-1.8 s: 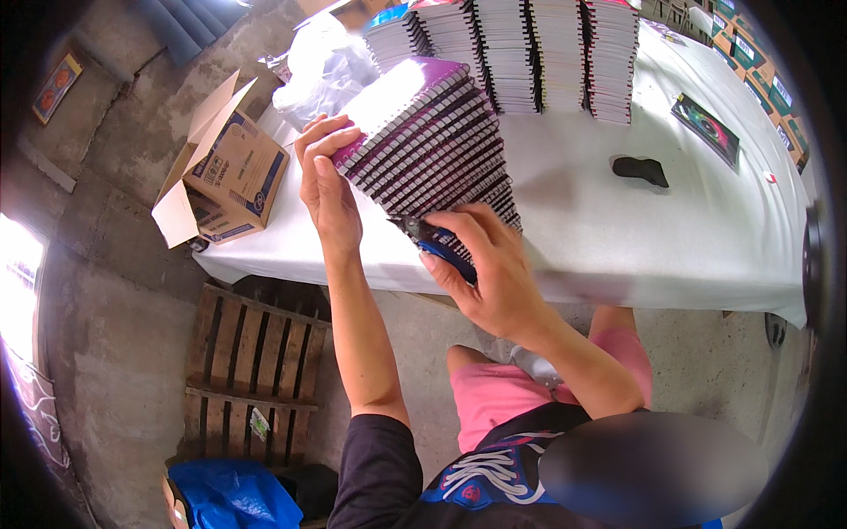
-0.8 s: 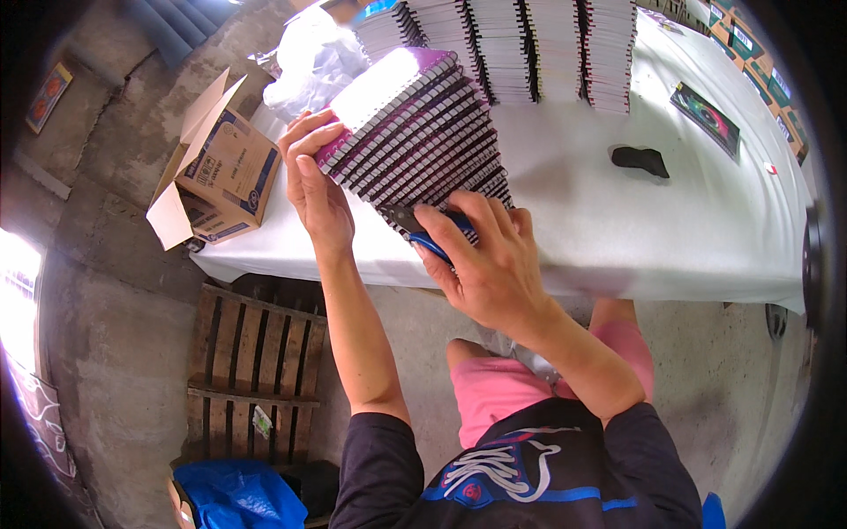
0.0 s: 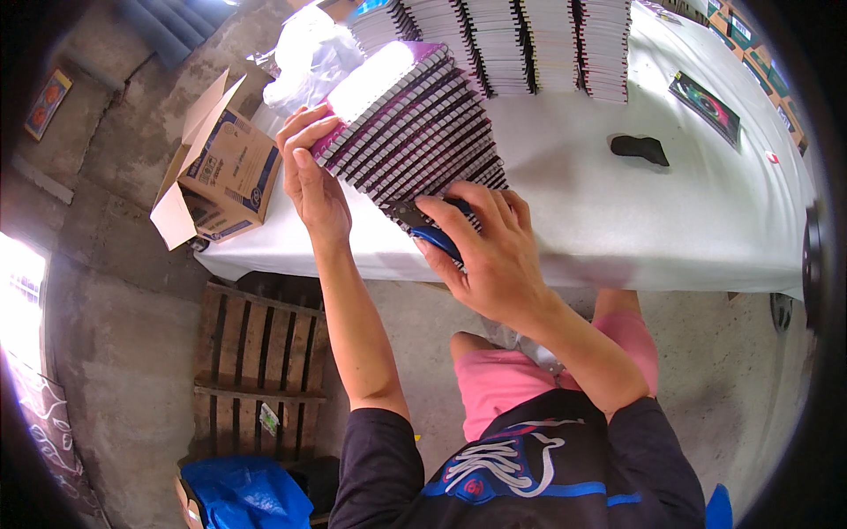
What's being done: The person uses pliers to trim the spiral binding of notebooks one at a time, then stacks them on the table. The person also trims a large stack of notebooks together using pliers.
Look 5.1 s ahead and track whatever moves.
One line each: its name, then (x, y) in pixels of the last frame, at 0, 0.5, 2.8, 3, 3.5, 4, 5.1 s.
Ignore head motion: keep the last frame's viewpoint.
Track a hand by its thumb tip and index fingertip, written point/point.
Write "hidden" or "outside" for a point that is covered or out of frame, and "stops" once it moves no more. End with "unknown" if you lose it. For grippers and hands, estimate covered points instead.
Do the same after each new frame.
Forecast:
blue-handled pliers: (431, 224) (425, 230) (450, 254) (442, 241) (447, 246) (444, 260) (448, 256)
left hand: (290, 153)/(329, 117) (291, 156)/(329, 118) (286, 159)/(320, 120) (285, 155)/(319, 116) (287, 158)/(318, 116) (282, 160)/(320, 118) (278, 162)/(313, 113)
right hand: (427, 246)/(427, 206) (420, 251)/(420, 233) (439, 270)/(443, 234) (436, 262)/(435, 224) (440, 261)/(441, 237) (436, 274)/(438, 253) (438, 266)/(440, 250)

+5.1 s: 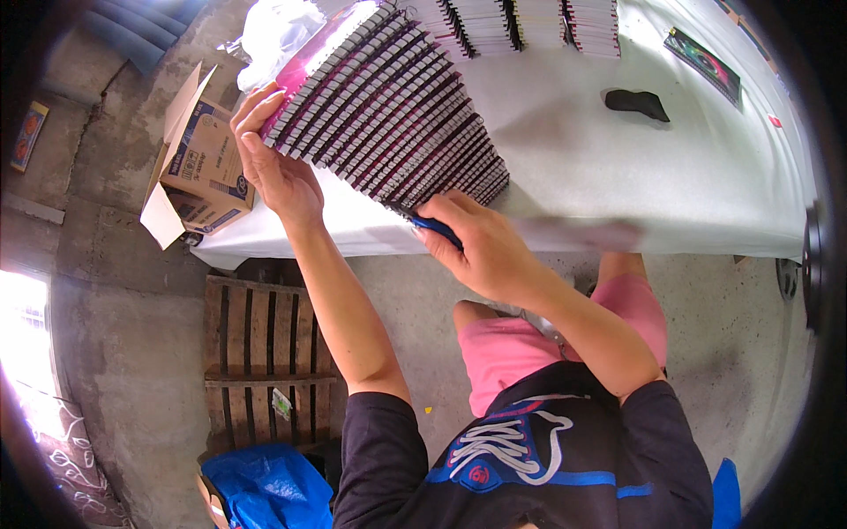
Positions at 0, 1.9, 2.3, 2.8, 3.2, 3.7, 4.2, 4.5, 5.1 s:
blue-handled pliers: (431, 226) (443, 230) (451, 232) (442, 240) (445, 239) (442, 236) (453, 238) (458, 247) (461, 241)
right hand: (421, 237)/(422, 220) (435, 249)/(440, 223) (443, 247)/(448, 214) (434, 251)/(438, 234) (441, 252)/(445, 223) (435, 250)/(439, 234) (448, 255)/(449, 223) (446, 261)/(449, 243) (454, 257)/(458, 226)

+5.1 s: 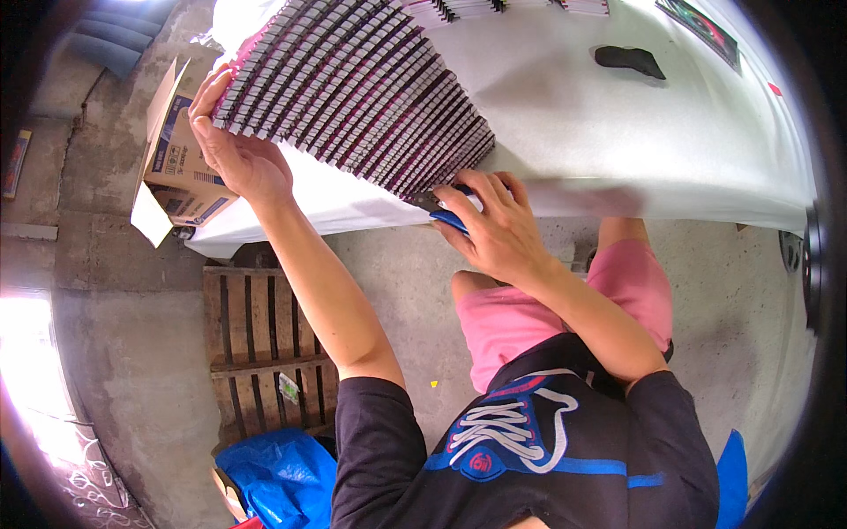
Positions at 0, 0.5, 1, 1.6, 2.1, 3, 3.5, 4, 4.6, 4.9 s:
blue-handled pliers: (446, 209) (439, 213) (446, 208) (451, 212) (453, 208) (465, 209) (479, 210) (478, 216) (453, 211) (451, 213)
left hand: (189, 133)/(221, 76) (190, 135)/(218, 80) (194, 132)/(222, 79) (197, 130)/(220, 76) (197, 127)/(220, 77) (185, 169)/(185, 85) (429, 205)/(318, 182) (426, 192)/(328, 183) (427, 206)/(340, 171) (425, 207)/(339, 170)
right hand: (440, 227)/(442, 193) (432, 232)/(435, 213) (441, 226)/(439, 194) (446, 227)/(446, 209) (452, 221)/(445, 194) (462, 223)/(454, 192) (477, 225)/(471, 194) (477, 231)/(470, 202) (452, 227)/(444, 195) (449, 228)/(443, 198)

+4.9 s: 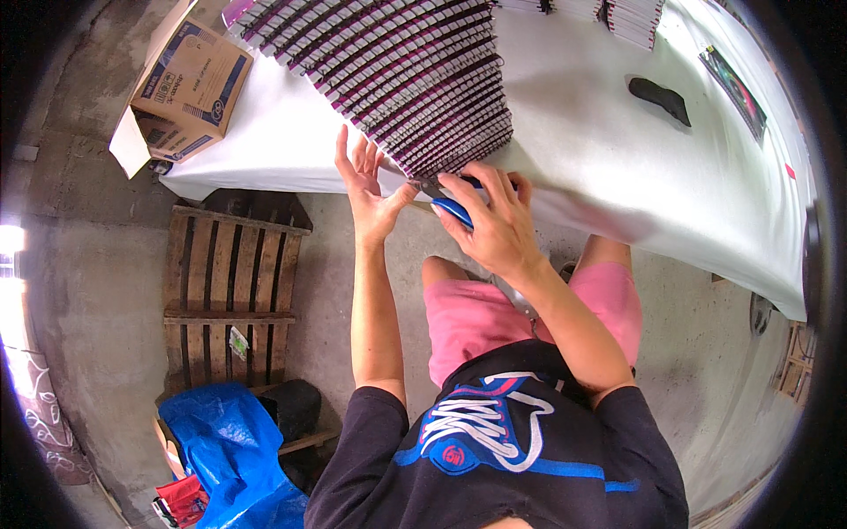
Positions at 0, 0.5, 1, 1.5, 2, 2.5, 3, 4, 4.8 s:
blue-handled pliers: (450, 198) (442, 220) (454, 198) (446, 201) (453, 203) (447, 205) (446, 197) (453, 201) (456, 205)
left hand: (424, 186)/(339, 127) (428, 201)/(341, 126) (426, 192)/(350, 124) (424, 190)/(352, 123) (427, 195)/(356, 123) (425, 194)/(358, 124) (426, 192)/(365, 124) stops
right hand: (443, 213)/(446, 181) (438, 207)/(437, 206) (450, 213)/(454, 184) (440, 210)/(444, 208) (446, 218)/(455, 187) (441, 218)/(450, 204) (440, 217)/(445, 202) (447, 218)/(454, 192) (451, 222)/(460, 195)

